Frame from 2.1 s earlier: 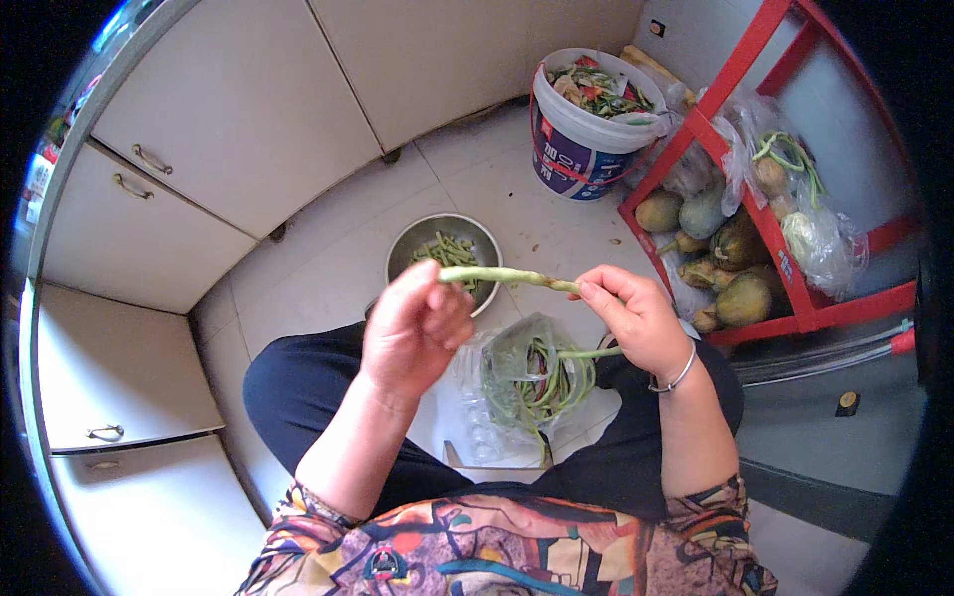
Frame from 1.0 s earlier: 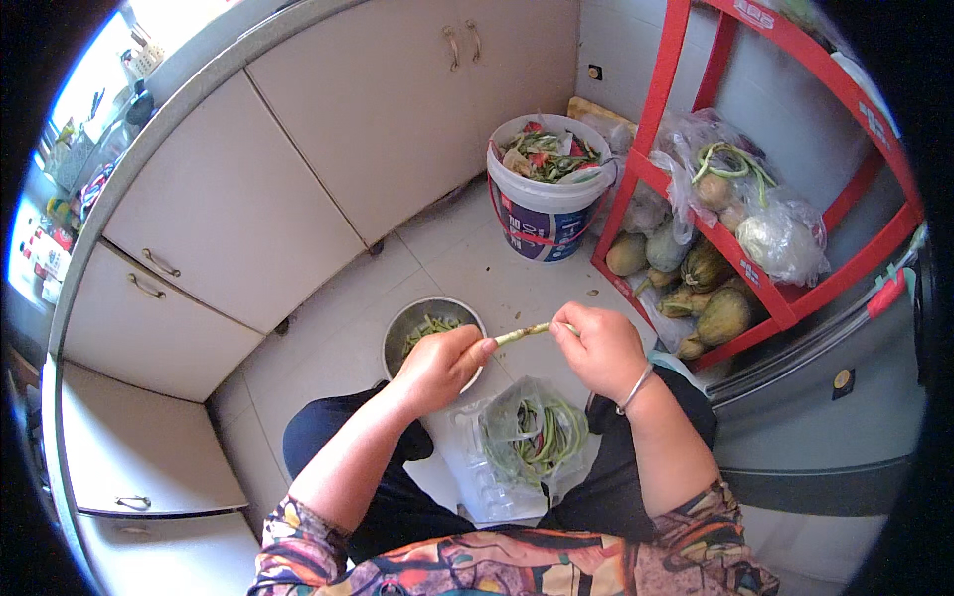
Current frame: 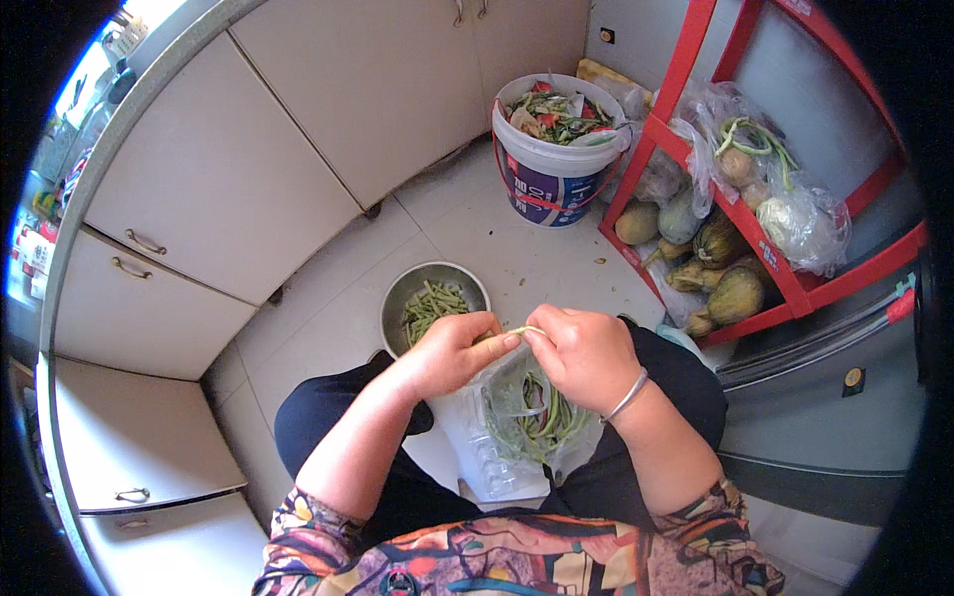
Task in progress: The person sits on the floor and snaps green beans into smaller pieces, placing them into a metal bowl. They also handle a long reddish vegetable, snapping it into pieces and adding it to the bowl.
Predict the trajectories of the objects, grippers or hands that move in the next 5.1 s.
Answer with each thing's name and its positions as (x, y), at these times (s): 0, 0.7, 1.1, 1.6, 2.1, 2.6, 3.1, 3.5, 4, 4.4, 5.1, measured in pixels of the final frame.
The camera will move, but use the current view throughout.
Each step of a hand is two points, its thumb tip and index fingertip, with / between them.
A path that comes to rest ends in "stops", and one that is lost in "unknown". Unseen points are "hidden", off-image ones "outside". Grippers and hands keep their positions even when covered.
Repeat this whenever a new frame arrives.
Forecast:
long light green bean: (522, 331) (518, 339) (524, 335) (525, 323) (522, 346) (504, 316) (526, 366) (505, 320) (513, 363) (512, 323) (495, 348)
left hand: (516, 342)/(493, 349) (513, 330)/(508, 333) (503, 345)/(512, 354) (409, 263)/(417, 276) (492, 335)/(495, 356) (480, 300)/(469, 302) (509, 352)/(511, 375) (446, 282)/(442, 293) (503, 357)/(509, 373) (503, 320)/(496, 330) (482, 298)/(489, 319)
right hand: (533, 333)/(545, 332) (520, 349)/(524, 336) (547, 326)/(554, 327) (541, 327)/(548, 324) (539, 357)/(546, 342) (531, 330)/(539, 331) (519, 375)/(530, 354) (534, 333)/(542, 332) (525, 372)/(533, 366) (528, 331)/(534, 328) (495, 361)/(500, 352)

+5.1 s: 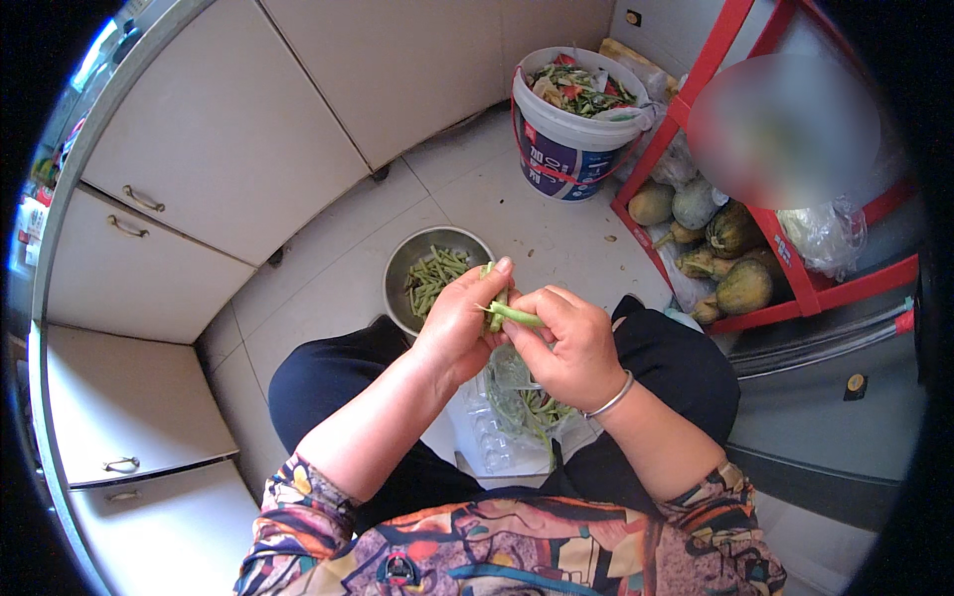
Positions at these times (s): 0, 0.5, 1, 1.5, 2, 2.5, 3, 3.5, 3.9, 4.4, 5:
long light green bean: (514, 314) (567, 262) (541, 295) (514, 289) (534, 323) (504, 263) (525, 310) (519, 323) (520, 306) (415, 294) hidden
left hand: (503, 261)/(508, 284) (508, 271)/(511, 266) (531, 298)/(535, 276) (494, 263)/(498, 257) (535, 312)/(528, 303) (472, 251)/(472, 244) (511, 303)/(498, 290) (508, 331)/(507, 321) (521, 291)/(510, 291) (412, 258)/(421, 265) (442, 244)/(456, 242)
right hand: (516, 327)/(521, 318) (574, 280)/(563, 281) (546, 312)/(533, 316) (582, 272)/(585, 277) (539, 294)/(546, 300) (573, 275)/(568, 268) (542, 316)/(544, 311) (527, 324)/(535, 322) (548, 284)/(540, 297) (572, 298)/(567, 303) (580, 189)/(581, 187)

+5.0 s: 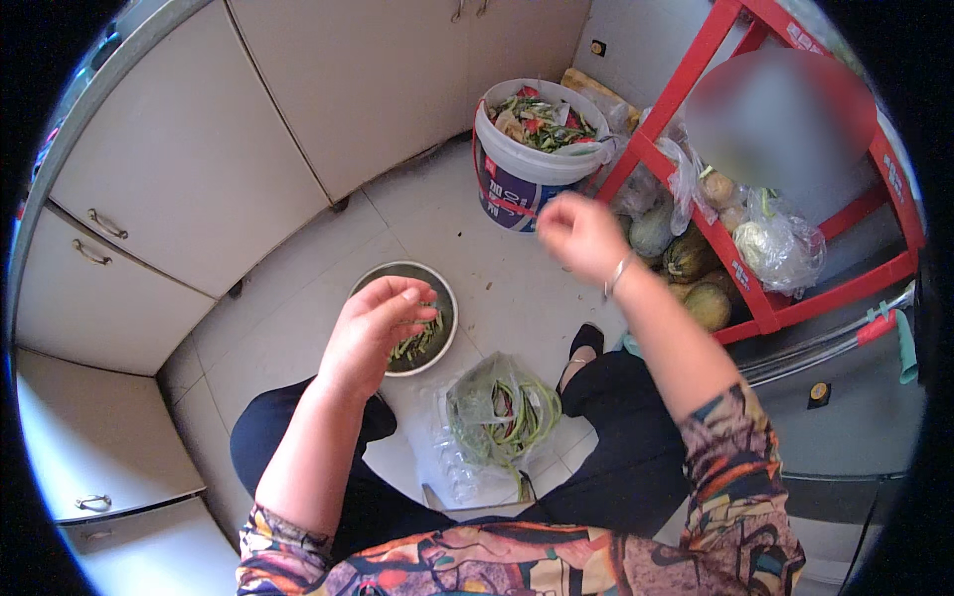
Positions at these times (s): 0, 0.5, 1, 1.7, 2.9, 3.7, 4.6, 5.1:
purple-streaked bean pod: hidden hidden hidden hidden (555, 351) (770, 197) hidden hidden
left hand: (412, 290)/(425, 287) (491, 410)/(494, 387) (494, 408)/(492, 376) (466, 389)/(472, 375) (509, 376)/(510, 391) (495, 369)/(502, 377) (467, 387)/(464, 374) (455, 391)/(451, 381)
right hand: (545, 229)/(547, 226) (539, 328)/(542, 341) (504, 373)/(495, 370) (486, 392)/(496, 394) (601, 336)/(591, 329) (769, 191)/(769, 195) (511, 401)/(510, 402) (469, 395)/(467, 387)

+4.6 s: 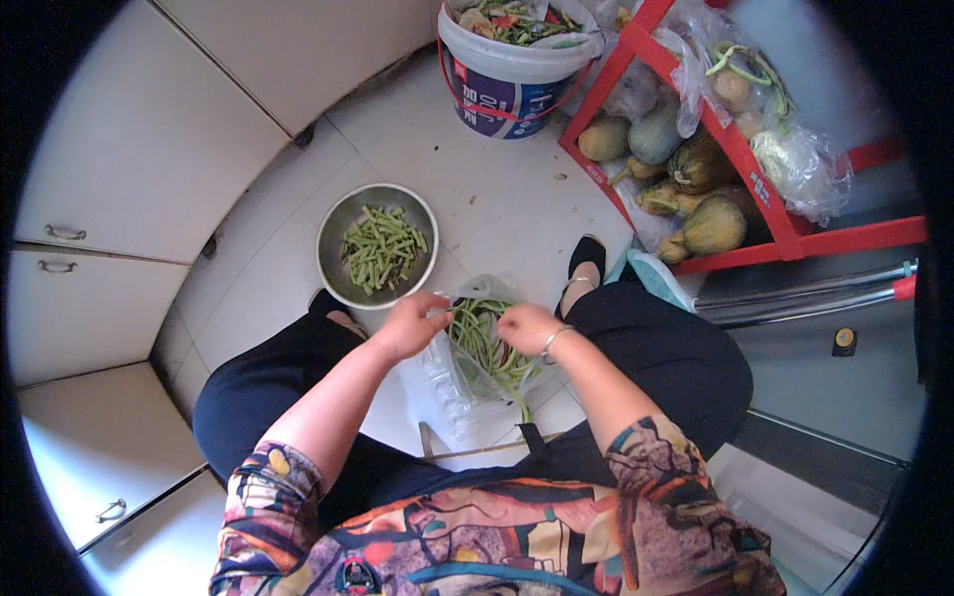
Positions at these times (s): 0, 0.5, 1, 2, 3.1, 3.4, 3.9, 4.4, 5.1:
thin reddish mottled bean: hidden hidden hidden (475, 311) (484, 246) (517, 256) (500, 261) (486, 256) (482, 282)
left hand: (449, 320)/(446, 305) (435, 326)/(432, 314) (442, 329)/(439, 315) (480, 320)/(473, 308) (399, 218)/(405, 223) (470, 278)/(475, 279) (365, 200)/(379, 227) (452, 241)/(452, 266) (471, 272)/(479, 281)
right hand: (502, 330)/(502, 331) (459, 325)/(457, 316) (474, 334)/(471, 329) (494, 315)/(500, 307) (511, 267)/(505, 249) (552, 229)/(537, 235) (523, 253)/(509, 254) (502, 258)/(497, 265) (495, 272)/(489, 277)

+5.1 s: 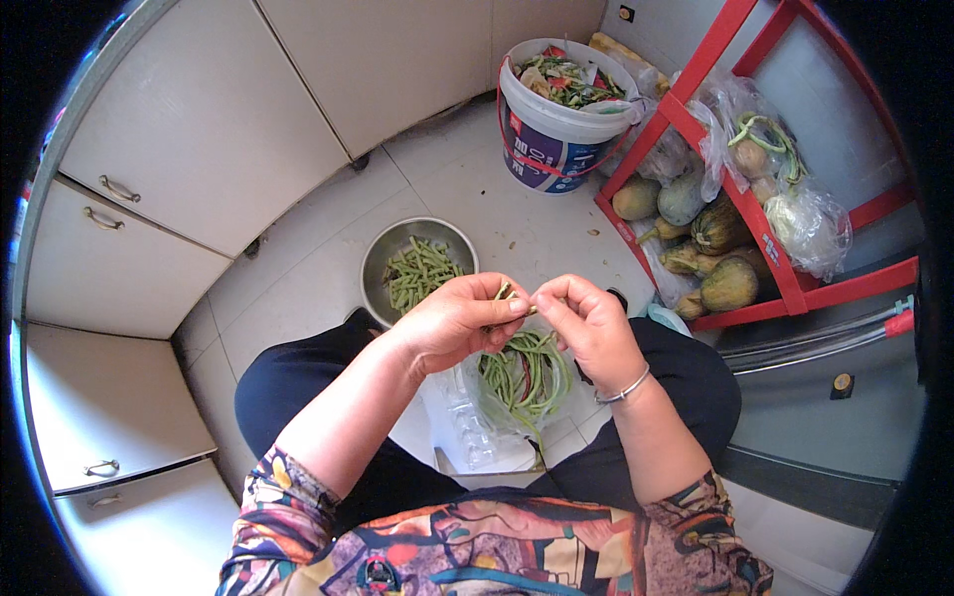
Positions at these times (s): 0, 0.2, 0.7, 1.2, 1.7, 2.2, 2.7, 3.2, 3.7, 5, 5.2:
thin reddish mottled bean: (531, 307) (531, 311) (520, 316) (462, 294) (482, 289) (489, 298) (483, 302) (491, 307) (484, 320) (469, 313) (471, 314)
left hand: (524, 297)/(528, 307) (522, 310)/(520, 311) (522, 328)/(512, 318) (469, 262)/(479, 267) (438, 241)/(496, 256) (467, 265)/(498, 265) (508, 291)/(507, 295) (508, 304)/(509, 310) (496, 306)/(501, 307) (480, 300)/(482, 304) (485, 314)/(490, 305)
right hand: (543, 299)/(536, 304) (548, 305)/(545, 303) (533, 312)/(534, 321) (557, 288)/(549, 295) (560, 296)/(557, 296) (506, 321)/(506, 315) (522, 320)/(526, 317) (514, 337)/(514, 334) (535, 299)/(537, 298) (496, 330)/(498, 326) (505, 322)/(510, 320)

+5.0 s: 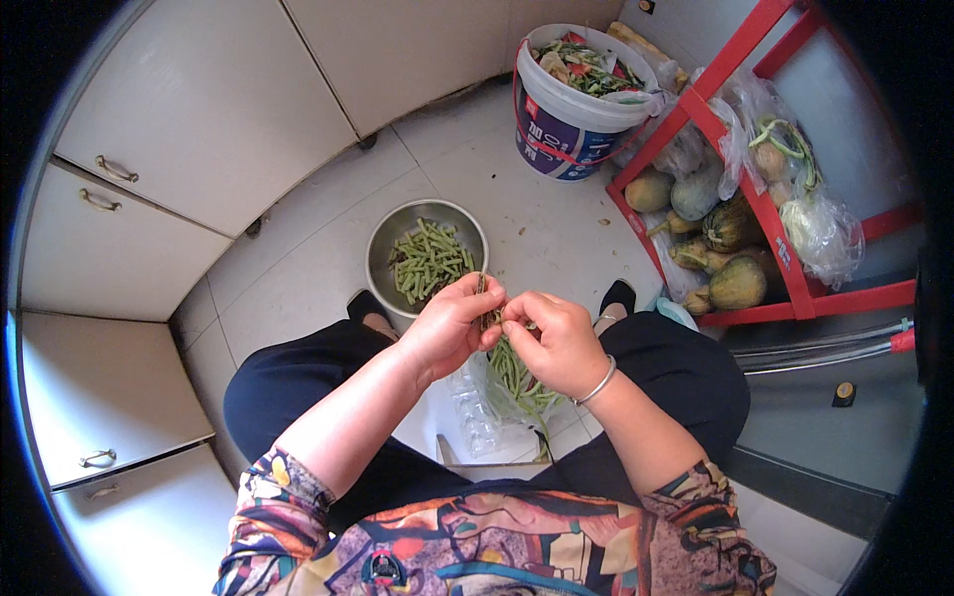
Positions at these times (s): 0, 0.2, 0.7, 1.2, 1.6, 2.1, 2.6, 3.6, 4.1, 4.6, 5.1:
thin reddish mottled bean: (487, 302) (489, 303) (486, 302) (490, 305) (450, 280) hidden hidden hidden hidden hidden hidden
left hand: (499, 290)/(500, 293) (504, 304)/(508, 295) (494, 309)/(505, 290) (500, 322)/(513, 296) (458, 292)/(464, 269) (450, 270)/(438, 249) (485, 313)/(487, 305) (490, 363)/(485, 336) (497, 354)/(488, 333) (492, 353)/(485, 333) (490, 349)/(483, 325)
right hand: (516, 322)/(518, 318) (525, 313)/(530, 312) (516, 320)/(513, 313) (518, 321)/(523, 317) (574, 243)/(575, 246) (629, 37)/(627, 41) (601, 159)/(601, 145) (528, 368)/(533, 365) (532, 375)/(531, 374) (524, 376)/(537, 367) (530, 367)/(533, 373)

